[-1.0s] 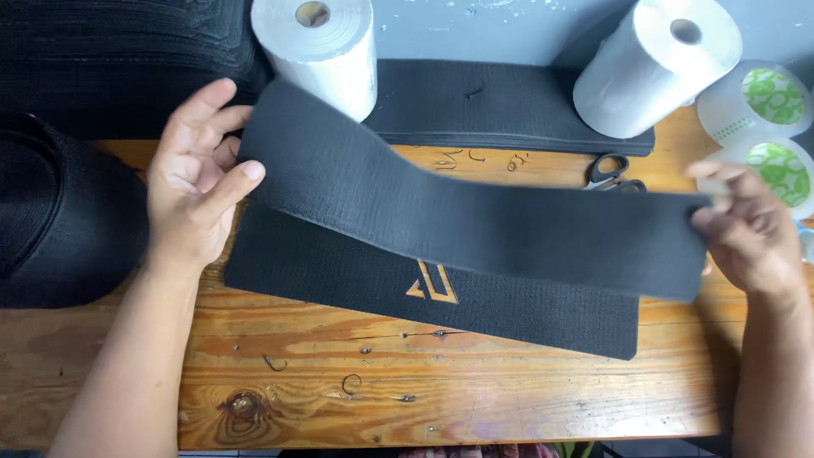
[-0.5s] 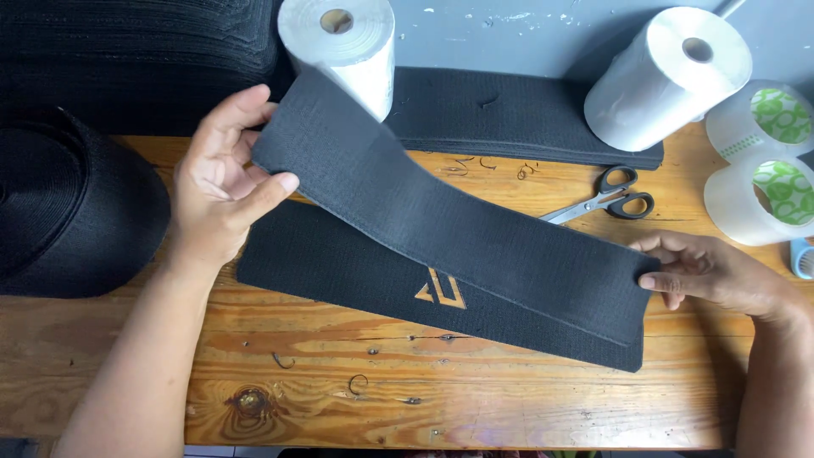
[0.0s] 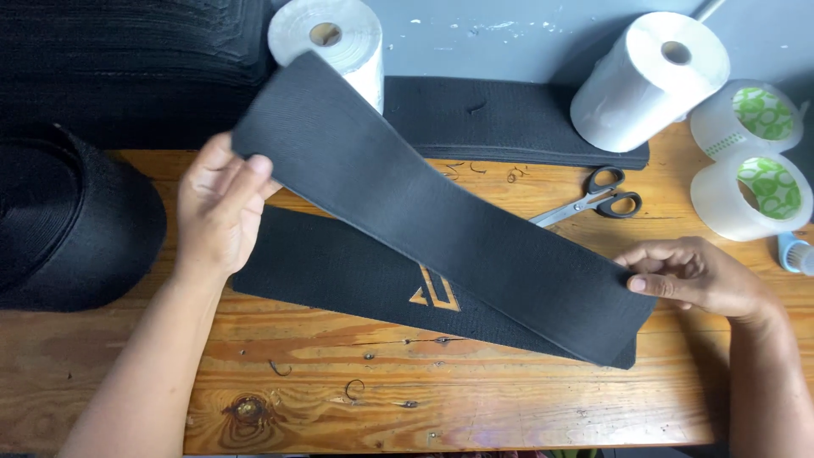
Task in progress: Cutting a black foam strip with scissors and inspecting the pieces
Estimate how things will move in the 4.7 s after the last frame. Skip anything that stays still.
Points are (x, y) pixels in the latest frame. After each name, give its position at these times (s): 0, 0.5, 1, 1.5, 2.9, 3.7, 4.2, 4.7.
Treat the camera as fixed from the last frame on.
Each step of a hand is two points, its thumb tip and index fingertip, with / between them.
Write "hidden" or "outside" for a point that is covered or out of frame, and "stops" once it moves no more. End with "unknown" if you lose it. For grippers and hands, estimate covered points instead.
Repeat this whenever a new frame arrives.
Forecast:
plain black foam strip: (439, 226) (398, 214) (408, 277) (423, 282) (446, 302) (420, 292) (422, 297) (434, 288)
black foam strip with orange logo: (432, 295) (432, 295) (432, 295) (432, 295) (432, 295) (486, 277) (428, 280) (428, 280)
left hand: (264, 163)/(262, 133) (208, 138)/(217, 146) (420, 157)/(411, 182) (434, 135)/(415, 104) (492, 248)/(481, 237) (454, 219)/(450, 208) (451, 220)/(442, 200) (448, 209)/(432, 198)
right hand: (633, 287)/(611, 272) (544, 354)/(556, 342) outside/(425, 448) (473, 457)/(486, 445) (515, 249)/(525, 252) (494, 304)/(503, 273) (540, 251)/(545, 234) (477, 365)/(490, 328)

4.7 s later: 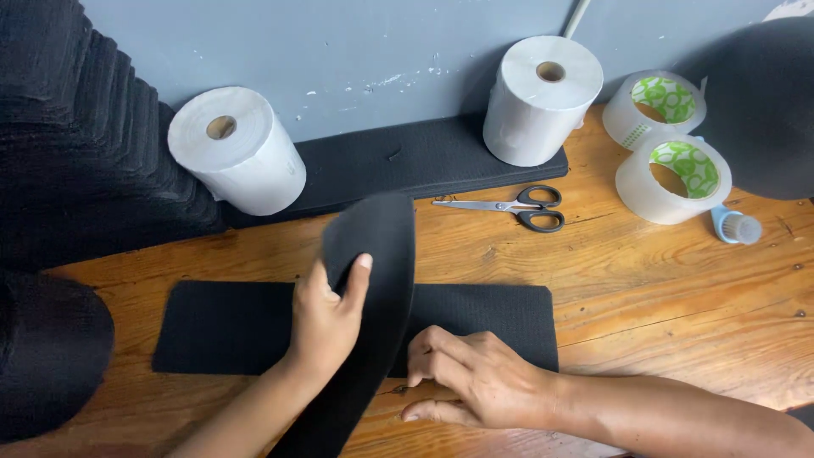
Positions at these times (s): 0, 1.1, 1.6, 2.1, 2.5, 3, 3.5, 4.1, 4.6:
plain black foam strip: (366, 341) (396, 245) (405, 348) (387, 333) (410, 367) (395, 362) (387, 348) (386, 363) (380, 363)
left hand: (364, 261)/(351, 252) (313, 71)/(304, 26) (386, 238)/(389, 203) (351, 213)/(356, 187) (381, 276)/(348, 304) (366, 276)/(366, 306) (376, 271)/(385, 270) (381, 291)/(385, 274) (381, 283)/(385, 271)
right hand: (406, 417)/(414, 376) (437, 438)/(392, 385) outside/(403, 457) (460, 385)/(414, 352) outside (437, 310)/(441, 288) (432, 314)/(418, 284) (435, 331)/(415, 295) (485, 254)/(480, 244)

